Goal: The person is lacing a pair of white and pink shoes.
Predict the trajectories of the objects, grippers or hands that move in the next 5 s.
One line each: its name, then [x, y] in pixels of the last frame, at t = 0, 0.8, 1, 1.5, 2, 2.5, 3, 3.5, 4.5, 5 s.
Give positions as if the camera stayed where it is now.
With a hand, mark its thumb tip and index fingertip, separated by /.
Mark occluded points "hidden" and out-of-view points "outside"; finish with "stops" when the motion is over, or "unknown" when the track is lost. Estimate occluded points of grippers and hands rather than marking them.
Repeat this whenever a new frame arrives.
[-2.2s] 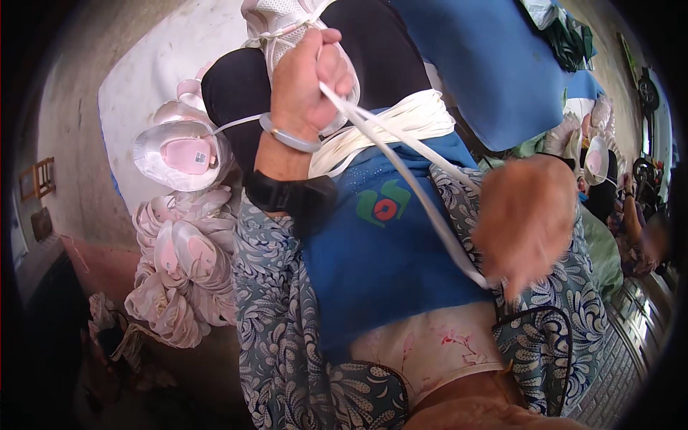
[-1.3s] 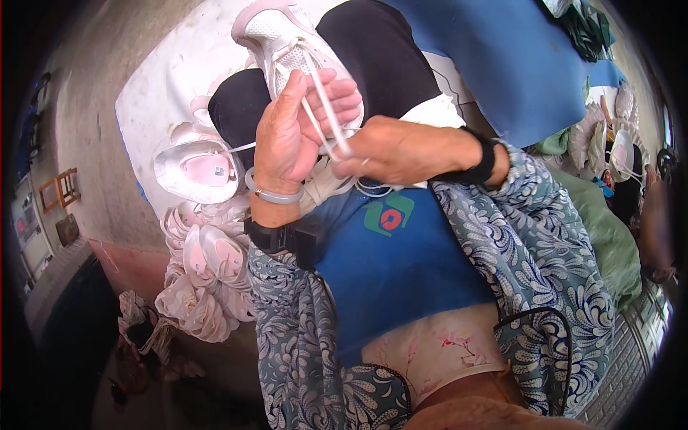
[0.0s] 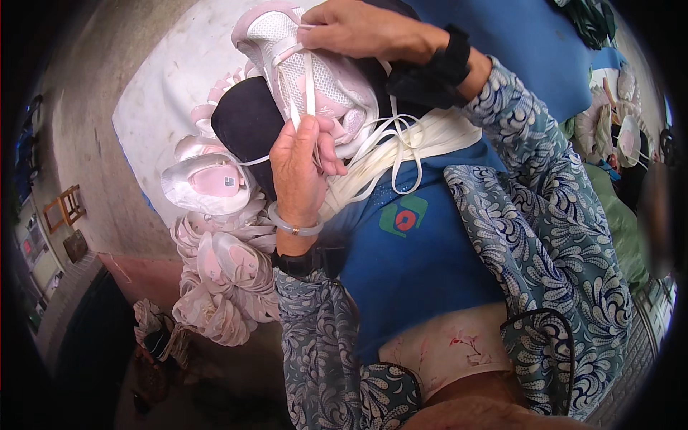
white and pink sneaker: [305, 73] [309, 70] [328, 70] stops
white shoelace: [310, 91] [306, 99] [311, 107] [326, 122] [328, 129] [291, 61] [311, 44] [307, 117] [299, 52] [299, 55]
left hand: [306, 117]/[331, 124] [305, 149]/[306, 135] [319, 157]/[334, 167] [356, 180]/[371, 211] [367, 228]/[378, 244] [176, 233]/[207, 240] [149, 317]/[146, 313] outside [140, 328]/[135, 312] [245, 101]/[249, 92]
right hand: [308, 33]/[316, 39] [319, 50]/[313, 36] [331, 67]/[332, 58] [317, 110]/[309, 134] [318, 136]/[312, 160] [376, 68]/[368, 96] [430, 11]/[432, 20] [361, 101]/[349, 86] [418, 29]/[424, 30] [393, 28]/[383, 7]

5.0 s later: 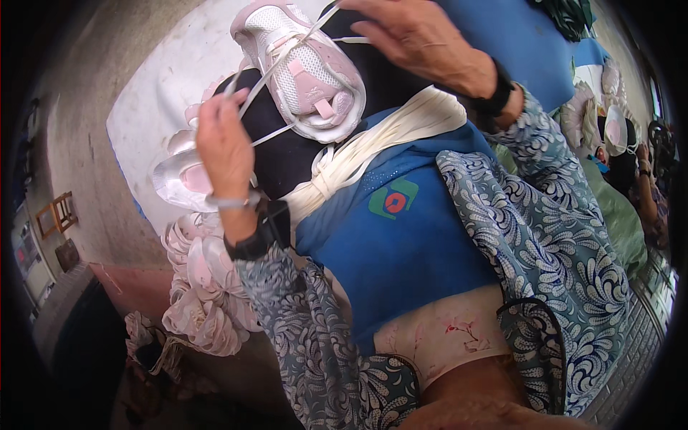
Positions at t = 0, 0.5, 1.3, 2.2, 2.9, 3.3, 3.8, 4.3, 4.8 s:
white shoelace: [282, 54] [290, 43] [292, 52] [291, 49] [293, 47] [293, 43] [295, 40] [296, 46] [252, 84]
left hand: [232, 98]/[237, 91] [248, 77]/[246, 85] [252, 82]/[255, 80] [260, 66]/[265, 71] [272, 61]/[262, 61] [273, 57]/[266, 57] [284, 54]/[277, 60] [293, 58]/[285, 61] [302, 60]/[286, 56]
right hand: [367, 26]/[357, 7] [350, 28]/[353, 19] [365, 42]/[369, 39] [331, 34]/[342, 32] [330, 64]/[343, 53] [336, 50]/[340, 45] [339, 42]/[331, 32] [337, 47]/[330, 38] [310, 86]/[290, 76]

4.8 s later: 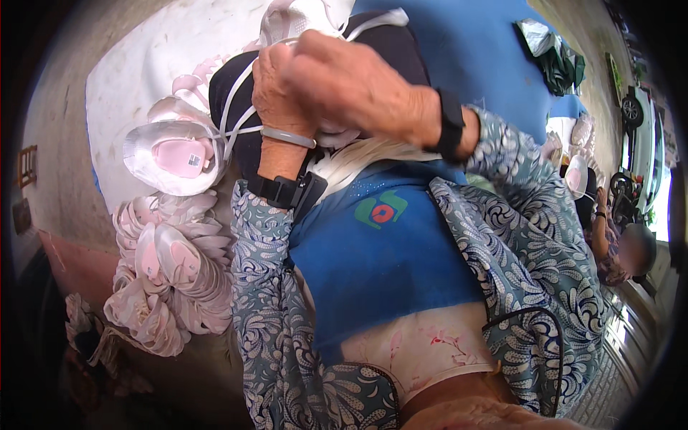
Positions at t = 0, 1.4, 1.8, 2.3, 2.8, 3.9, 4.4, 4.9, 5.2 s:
white and pink sneaker: [317, 59] [314, 68] [307, 68] [304, 69] [310, 62] [266, 54] [310, 58] [277, 50] [277, 50]
white shoelace: [253, 70] [288, 45] [286, 44] [286, 47] [275, 47] [245, 11] [285, 34] [357, 100] [340, 89]
left hand: [309, 59]/[294, 51] [283, 43]/[280, 50] [285, 47]/[273, 46] [285, 54]/[279, 51] [276, 72]/[265, 55] [296, 114]/[260, 66] [332, 112]/[316, 62] [313, 32]/[354, 39] [450, 171]/[450, 171]
right hand: [316, 85]/[303, 70] [310, 54]/[303, 51] [305, 61]/[299, 55] [302, 60]/[298, 57] [287, 71]/[292, 65] [285, 9]/[286, 10] [314, 14]/[312, 22] [567, 315]/[557, 313] [371, 41]/[342, 86]

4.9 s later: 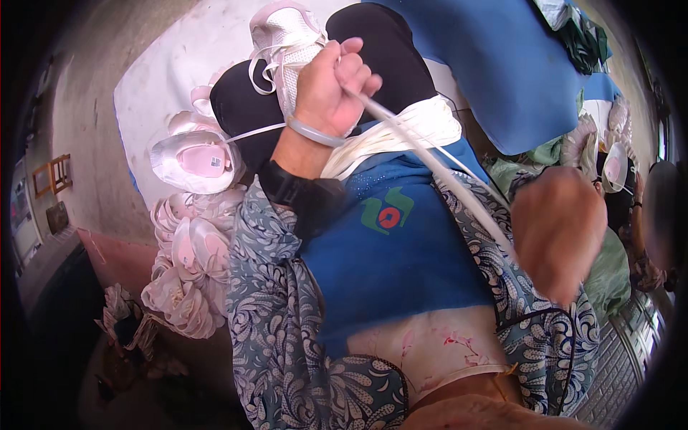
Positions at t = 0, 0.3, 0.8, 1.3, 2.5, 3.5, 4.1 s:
white shoelace: [376, 110] [360, 97] [326, 101] [299, 70] [288, 76] [286, 76] [318, 86]
left hand: [330, 37]/[370, 42] [465, 171]/[466, 169] [339, 115]/[356, 128] [287, 91]/[308, 108] [269, 53]/[263, 49] [276, 77]/[292, 92] [314, 122]/[335, 142]
right hand: [568, 310]/[560, 307] [385, 47]/[363, 91] [356, 131]/[357, 141] [324, 29]/[326, 33] [310, 92]/[314, 112] [289, 181]/[292, 167] [329, 48]/[309, 64]

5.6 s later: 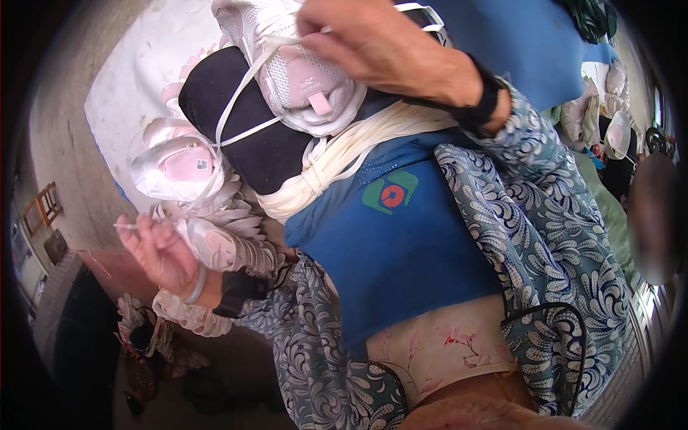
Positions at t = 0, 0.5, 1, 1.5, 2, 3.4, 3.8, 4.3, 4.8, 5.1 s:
white and pink sneaker: [297, 59] [297, 59] [297, 59] [297, 59] [297, 59] [297, 59] [297, 59] [297, 59] [267, 84] [279, 73]
white shoelace: [263, 56] [282, 75] [245, 126] [255, 99] [278, 87] [278, 67] [273, 71] [269, 91] [277, 132] [268, 108]
left hand: [146, 228]/[130, 215] [273, 92]/[234, 91] [223, 134]/[206, 138] [247, 108]/[240, 115] [281, 116]/[292, 113] [177, 204]/[183, 216] [168, 206]/[165, 204] [273, 111]/[247, 115] [273, 148]/[254, 150] [260, 127]/[244, 132]
right hand: [325, 39]/[327, 26] [362, 93]/[367, 89] [349, 158]/[343, 148] [332, 188]/[326, 172] [330, 171]/[335, 148] [444, 36]/[450, 45] [411, 20]/[414, 13] [343, 109]/[312, 62] [356, 140]/[332, 90] [344, 128]/[333, 81]

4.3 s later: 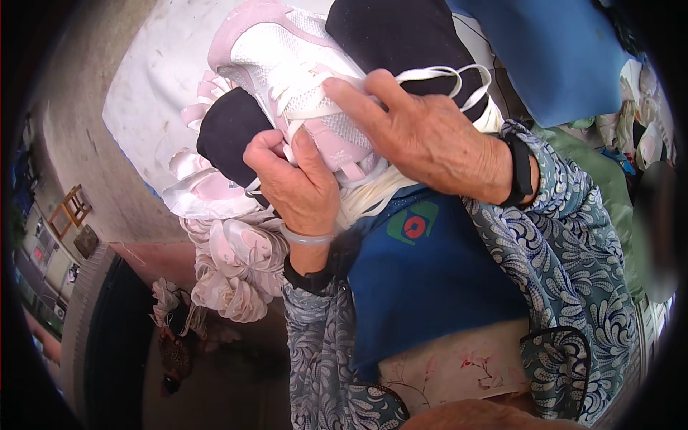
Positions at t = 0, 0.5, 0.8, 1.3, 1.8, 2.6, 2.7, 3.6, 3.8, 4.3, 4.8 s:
white and pink sneaker: [298, 86] [298, 113] [306, 101] [301, 99] [302, 89] [299, 84] [296, 85] [324, 82] stops
white shoelace: [301, 111] [313, 152] [302, 131] [308, 127] [304, 110] [303, 126] [301, 128] [312, 113] [325, 89] [324, 65] [307, 70]
left hand: [307, 131]/[280, 134] [310, 168]/[290, 168] [295, 149]/[278, 153] [307, 139]/[285, 144] [267, 153]/[259, 142] [260, 118]/[258, 117] [259, 122]/[258, 119] [228, 160]/[226, 149] [194, 223]/[186, 208] [193, 259]/[187, 250] [187, 268]/[186, 255]
right hand: [380, 128]/[345, 82] [394, 158]/[368, 109] [382, 148]/[369, 103] [389, 136]/[366, 90] [395, 127]/[373, 77] [388, 146]/[332, 99] [386, 146]/[332, 95] [401, 121]/[377, 85] [437, 85]/[426, 62] [495, 52]/[493, 35] [395, 59]/[396, 47]

